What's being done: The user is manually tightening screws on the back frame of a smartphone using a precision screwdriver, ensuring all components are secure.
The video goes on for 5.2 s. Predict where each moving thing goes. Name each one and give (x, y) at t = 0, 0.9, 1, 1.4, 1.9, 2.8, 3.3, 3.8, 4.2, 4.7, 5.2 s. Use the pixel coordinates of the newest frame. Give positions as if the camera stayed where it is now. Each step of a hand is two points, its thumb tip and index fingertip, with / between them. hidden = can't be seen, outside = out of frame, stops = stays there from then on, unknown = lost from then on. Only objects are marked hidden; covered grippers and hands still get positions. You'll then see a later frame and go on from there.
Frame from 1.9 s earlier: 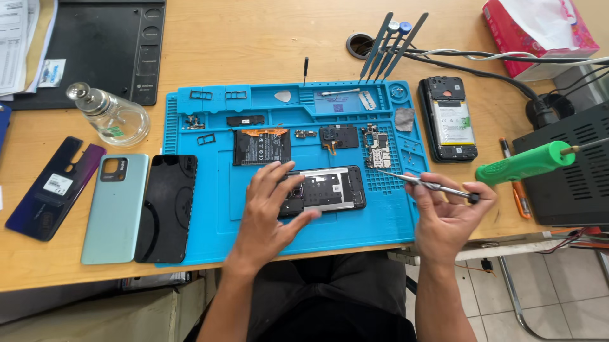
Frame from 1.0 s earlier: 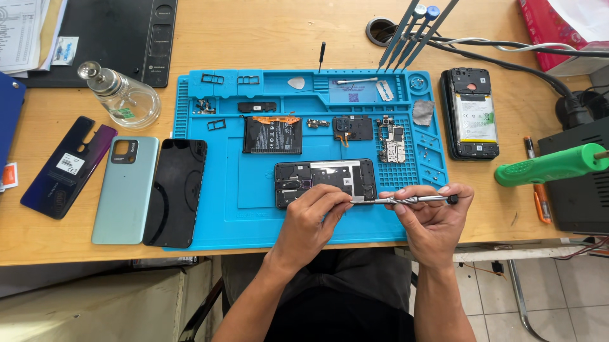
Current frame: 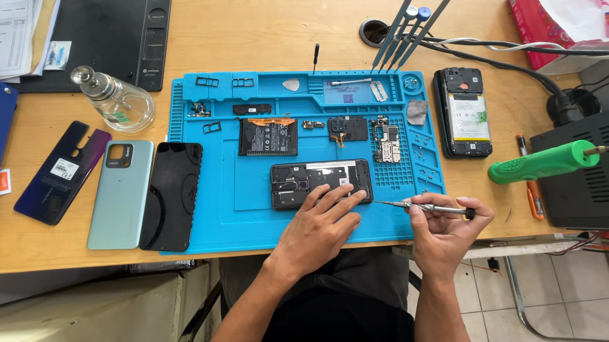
silver precision screwdriver with black cap: (427, 208) (408, 215) (406, 215) (425, 206) (425, 208) (425, 207) (421, 206) (387, 195) (389, 189) (385, 180) (391, 189)
left hand: (356, 221)/(355, 220) (354, 221)/(349, 218) (355, 221)/(349, 218) (362, 227)/(353, 205) (365, 228)/(358, 199) (366, 229)/(365, 201) (366, 229)/(367, 199) (366, 230)/(363, 194) (364, 228)/(358, 191) (364, 228)/(356, 194) (365, 234)/(363, 205)
right hand: (414, 206)/(463, 200) (393, 220)/(434, 207) (391, 220)/(432, 206) (413, 203)/(458, 201) (413, 202)/(457, 203) (412, 199)/(457, 203) (399, 196)/(446, 199) (371, 205)/(379, 174) (387, 197)/(379, 161) (369, 196)/(389, 157) (379, 203)/(394, 172)

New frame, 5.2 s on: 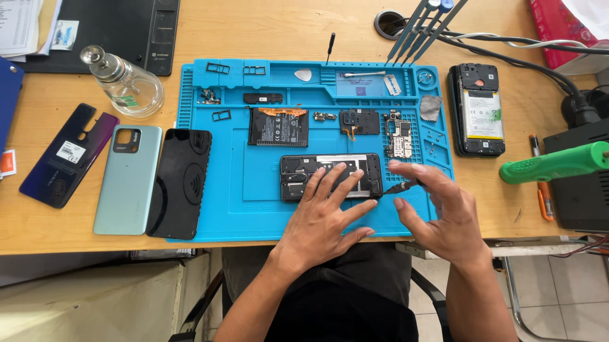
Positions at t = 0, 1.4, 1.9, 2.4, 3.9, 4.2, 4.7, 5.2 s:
silver precision screwdriver with black cap: (403, 186) (405, 190) (406, 188) (402, 190) (430, 196) (418, 199) (429, 199) (423, 202)
left hand: (374, 231)/(372, 201) (373, 230)/(371, 211) (372, 233)/(376, 207) (372, 231)/(373, 208) (369, 230)/(365, 210) (369, 230)/(365, 212) (367, 229)/(363, 206) (368, 229)/(365, 206)
right hand: (389, 200)/(408, 169) (395, 201)/(421, 174) (392, 203)/(418, 178) (389, 198)/(414, 172) (406, 199)/(471, 173) (397, 203)/(459, 175) (408, 198)/(480, 186) (400, 203)/(465, 190)

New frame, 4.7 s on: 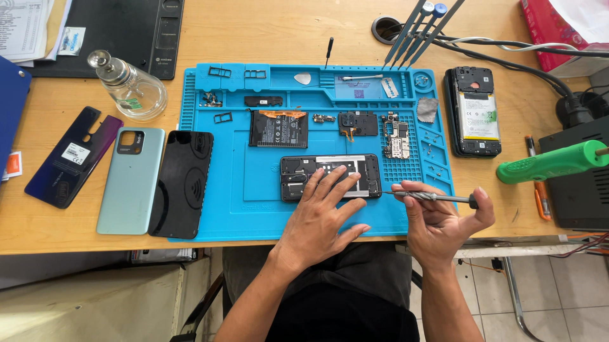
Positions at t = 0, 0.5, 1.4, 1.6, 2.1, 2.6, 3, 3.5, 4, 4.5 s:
silver precision screwdriver with black cap: (428, 197) (421, 200) (421, 199) (416, 193) (381, 186) (389, 180) (394, 175) (390, 185) (391, 183) (387, 180)
right hand: (407, 196)/(477, 183) (399, 202)/(462, 187) (399, 202)/(459, 185) (396, 200)/(452, 176) (370, 194)/(375, 168) (375, 190)/(390, 162) (380, 188)/(397, 152) (373, 193)/(392, 167) (372, 190)/(403, 162) (362, 192)/(396, 165)

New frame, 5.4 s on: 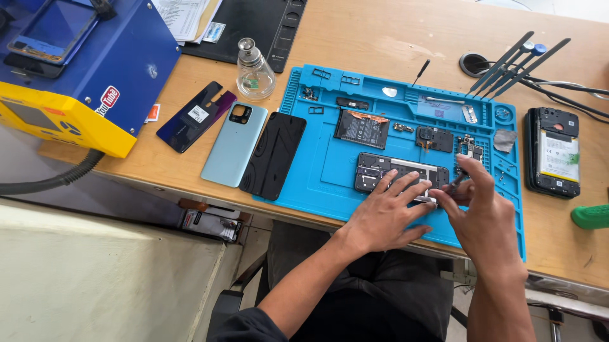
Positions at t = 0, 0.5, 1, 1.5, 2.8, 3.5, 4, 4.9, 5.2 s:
silver precision screwdriver with black cap: (454, 183) (468, 187) (469, 189) (468, 191) (559, 209) (552, 205) (537, 207) (483, 208) (483, 208)
left hand: (430, 230)/(433, 205) (425, 227)/(429, 198) (390, 199)/(391, 158) (391, 199)/(392, 160) (393, 198)/(391, 160) (392, 198)/(390, 161) (401, 197)/(397, 159) (434, 198)/(435, 186) (432, 193)/(432, 189)
right hand: (434, 201)/(463, 160) (443, 201)/(489, 170) (457, 204)/(488, 170) (456, 199)/(485, 170) (548, 205)/(582, 224) (543, 204)/(577, 221) (533, 207)/(571, 216) (483, 210)/(514, 214) (483, 210)/(512, 214)

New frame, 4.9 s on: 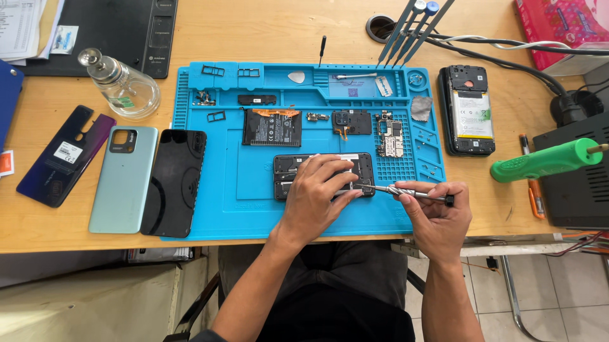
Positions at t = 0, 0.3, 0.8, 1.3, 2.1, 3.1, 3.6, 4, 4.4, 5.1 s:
silver precision screwdriver with black cap: (406, 192) (406, 192) (409, 192) (409, 193) (420, 177) (399, 169) (396, 164) stops
right hand: (406, 194)/(435, 193) (406, 194)/(433, 193) (407, 194)/(436, 192) (405, 195)/(436, 189) (414, 177)/(455, 152) (392, 172)/(407, 140) (390, 175)/(401, 136) (392, 175)/(397, 134) (382, 169)/(408, 135) (385, 173)/(410, 144)

